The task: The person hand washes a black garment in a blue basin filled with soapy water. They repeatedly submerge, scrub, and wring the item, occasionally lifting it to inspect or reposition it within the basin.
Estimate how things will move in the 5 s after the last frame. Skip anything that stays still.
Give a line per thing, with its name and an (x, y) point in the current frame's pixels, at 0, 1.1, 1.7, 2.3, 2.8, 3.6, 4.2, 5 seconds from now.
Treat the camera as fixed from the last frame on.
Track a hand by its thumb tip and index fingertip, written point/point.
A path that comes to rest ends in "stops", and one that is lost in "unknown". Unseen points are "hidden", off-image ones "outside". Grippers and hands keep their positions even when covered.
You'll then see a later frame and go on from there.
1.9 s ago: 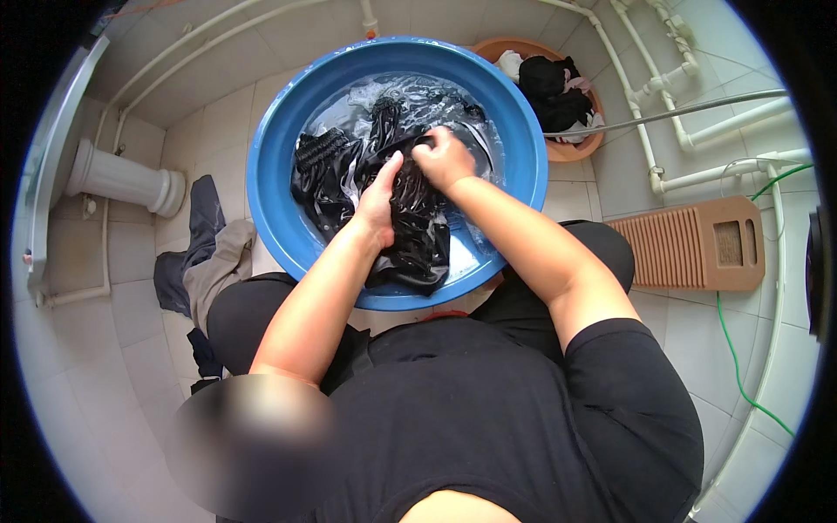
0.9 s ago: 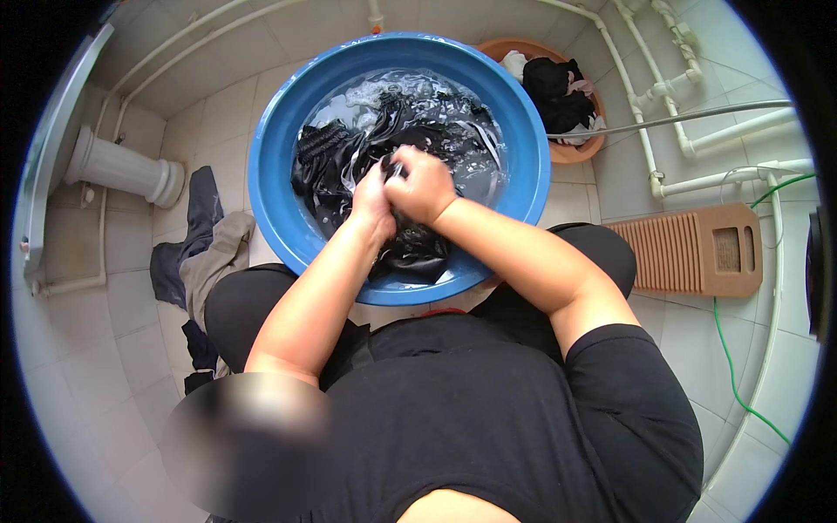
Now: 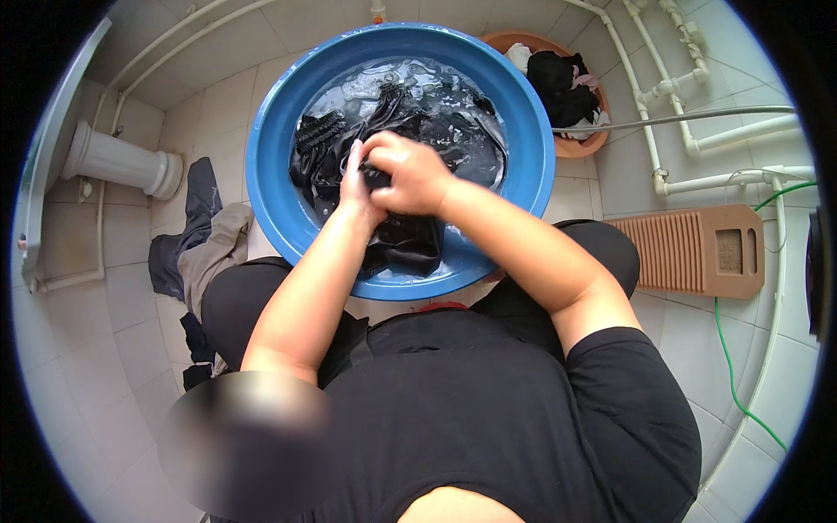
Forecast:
black garment with white stripes: (390, 170) (395, 175) (400, 163) (419, 142) (396, 154) (406, 167) (398, 168) (402, 160)
left hand: (359, 143)/(387, 143) (383, 166)/(370, 146) (388, 172)/(368, 172) (363, 178)/(352, 167) (353, 134)/(376, 125) (385, 152)/(386, 179) (339, 139)/(340, 146) (351, 188)/(341, 163)
right hand: (377, 189)/(373, 165) (425, 153)/(418, 135) (423, 182)/(415, 146) (494, 106)/(487, 85) (406, 163)/(386, 131) (415, 169)/(431, 172) (441, 129)/(448, 129) (443, 169)/(447, 142)

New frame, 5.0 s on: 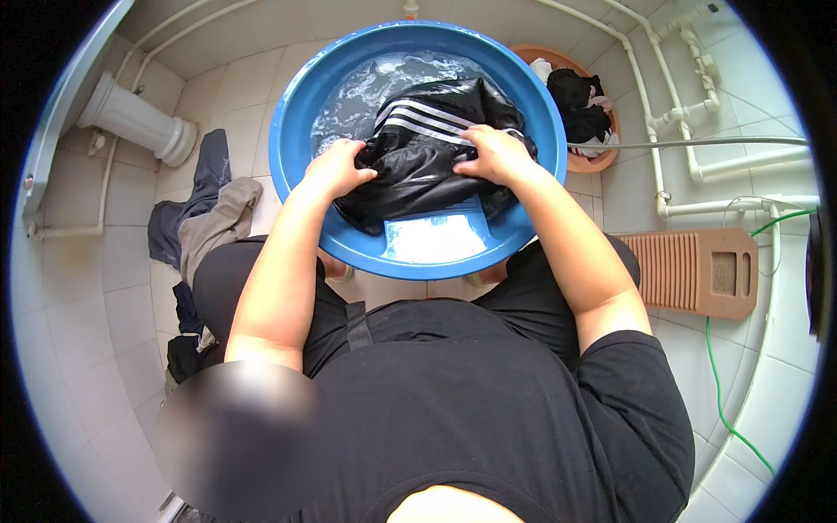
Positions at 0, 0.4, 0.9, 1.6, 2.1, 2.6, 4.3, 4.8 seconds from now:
black garment with white stripes: (421, 150) (444, 148) (395, 129) (417, 145) (385, 135) (394, 142) (410, 128) (429, 131)
left hand: (369, 170)/(362, 145) (409, 184)/(406, 146) (312, 103)/(346, 85) (386, 103)/(379, 106) (319, 124)/(335, 121) (336, 112)/(355, 110) (326, 101)/(352, 109) (363, 115)/(382, 118)
right hand: (459, 163)/(466, 139) (484, 91)/(480, 96) (456, 152)/(442, 135) (457, 116)/(459, 113) (374, 92)/(381, 80) (417, 101)/(420, 92) (339, 159)/(347, 139) (380, 112)/(384, 124)

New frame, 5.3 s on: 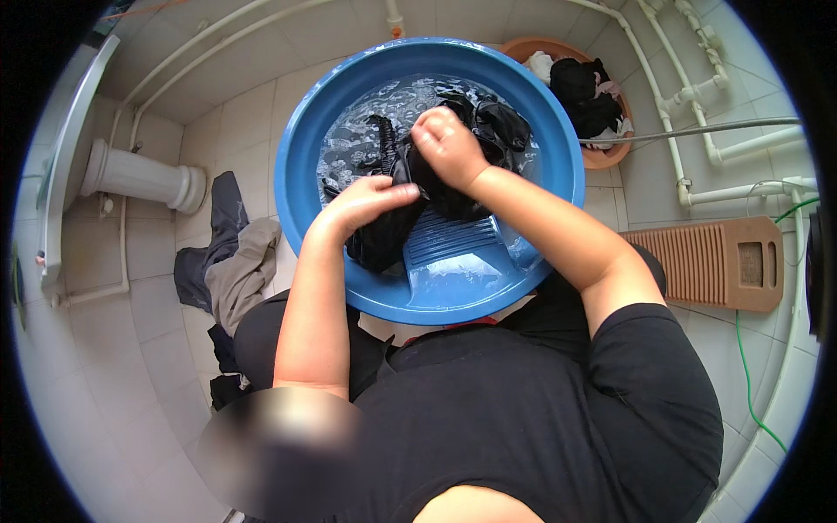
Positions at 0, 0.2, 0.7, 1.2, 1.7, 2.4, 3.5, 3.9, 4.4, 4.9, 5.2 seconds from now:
black garment with white stripes: (425, 177) (420, 169) (412, 152) (404, 165) (427, 164) (414, 166) (427, 159) (428, 171) stops
left hand: (406, 179)/(403, 189) (388, 183)/(389, 162) (376, 152)/(361, 143) (366, 153)/(367, 136) (375, 164)/(391, 162) (375, 159)/(381, 154) (388, 155)/(420, 159) (400, 161)/(405, 159) (400, 157)/(420, 165) (416, 151)/(448, 172) (407, 160)/(415, 141)
right hand: (408, 140)/(412, 139) (425, 151)/(417, 146) (429, 97)/(420, 74) (418, 125)/(412, 104) (382, 191)/(382, 176) (423, 120)/(434, 111) (411, 175)/(417, 164) (479, 151)/(490, 157) (395, 196)/(411, 195) (433, 155)/(446, 163) (461, 153)/(463, 148)

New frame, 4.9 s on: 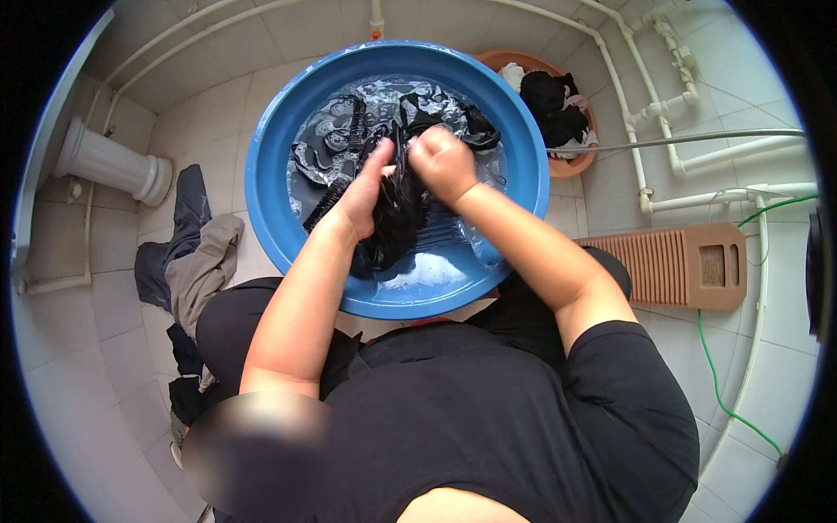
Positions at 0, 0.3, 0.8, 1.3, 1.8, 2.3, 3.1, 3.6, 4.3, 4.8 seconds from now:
left hand: (391, 146)/(420, 169) (384, 152)/(392, 135) (380, 173)/(370, 168) (378, 158)/(392, 155) (377, 159)/(400, 163) (373, 152)/(383, 159) (395, 153)/(416, 171) (351, 141)/(370, 142) (351, 177)/(381, 167) (380, 153)/(416, 158)
right hand: (407, 151)/(418, 160) (434, 152)/(434, 148) (460, 175)/(467, 173) (367, 237)/(360, 212) (400, 166)/(406, 154) (439, 153)/(446, 150) (396, 151)/(406, 154) (454, 167)/(460, 163) (354, 220)/(362, 202) (408, 146)/(418, 149)

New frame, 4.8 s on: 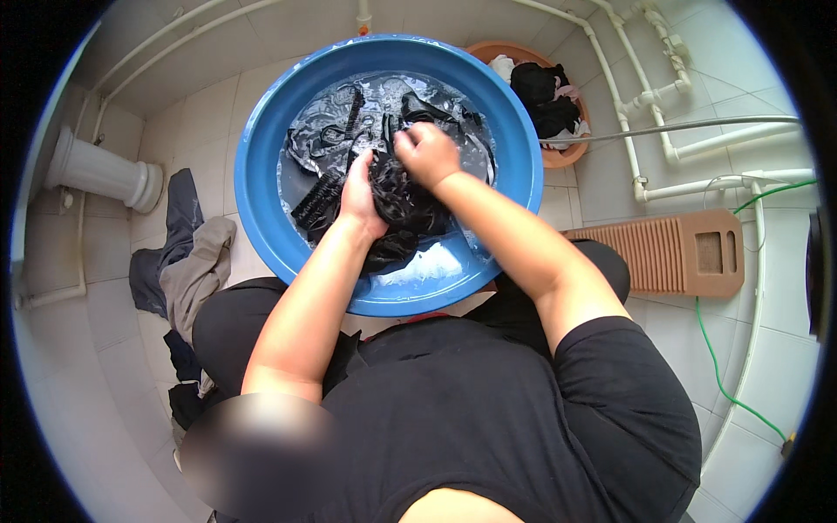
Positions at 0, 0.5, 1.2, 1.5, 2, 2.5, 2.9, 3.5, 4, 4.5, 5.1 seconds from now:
black garment with white stripes: (392, 180) (391, 173) (392, 178) (404, 181) (385, 183) (391, 178) (403, 178) (389, 167) (390, 179) (399, 185) (432, 151)
left hand: (368, 149)/(404, 153) (343, 142)/(370, 138) (354, 155)/(381, 166) (375, 147)/(374, 140) (342, 143)/(371, 147) (360, 164)/(385, 158) (368, 147)/(378, 145) (341, 155)/(368, 159) (357, 170)/(379, 173) (378, 141)/(371, 133) (434, 209)/(428, 173)
right hand: (396, 141)/(407, 144) (430, 148)/(443, 145) (350, 198)/(363, 201) (433, 125)/(448, 127) (389, 169)/(394, 153) (353, 194)/(364, 194) (418, 129)/(441, 116) (361, 205)/(360, 182) (348, 206)/(357, 200) (451, 142)/(438, 123) (487, 56)/(484, 44)

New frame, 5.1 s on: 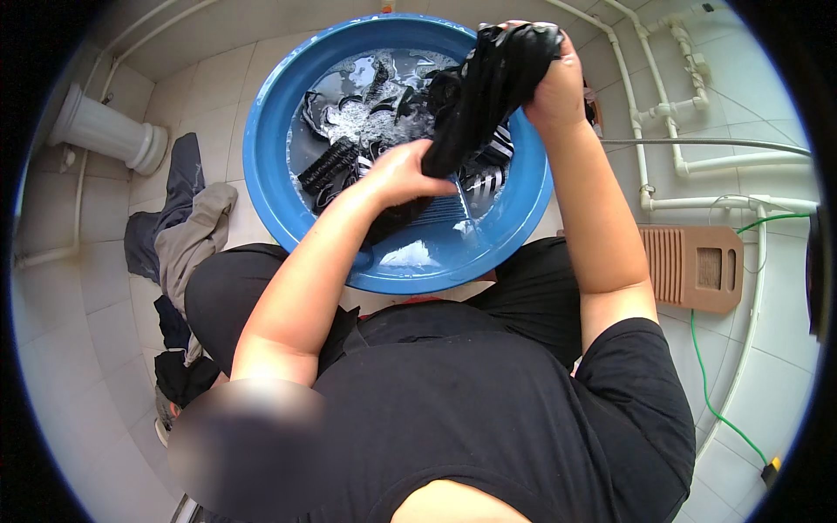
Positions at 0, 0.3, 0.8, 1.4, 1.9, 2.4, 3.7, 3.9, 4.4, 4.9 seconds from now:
black garment with white stripes: (451, 131) (399, 126) (391, 140) (399, 136) (404, 142) (409, 140) (398, 159) (402, 163) (406, 167) (399, 106)
left hand: (446, 189)/(442, 154) (319, 93)/(365, 82) (365, 136)/(370, 138) (386, 114)/(406, 115) (382, 134)/(399, 137) (378, 123)/(381, 120) (466, 251)/(450, 244) (438, 177)/(439, 170) (347, 196)/(329, 190) (270, 102)/(284, 101)
right hand: (519, 45)/(517, 33) (487, 129)/(476, 105) (430, 117)/(446, 107) (432, 117)/(441, 102) (393, 138)/(403, 140) (434, 117)/(458, 110) (452, 147)/(436, 123) (438, 153)/(421, 126) (486, 221)/(460, 196) (527, 60)/(514, 61)

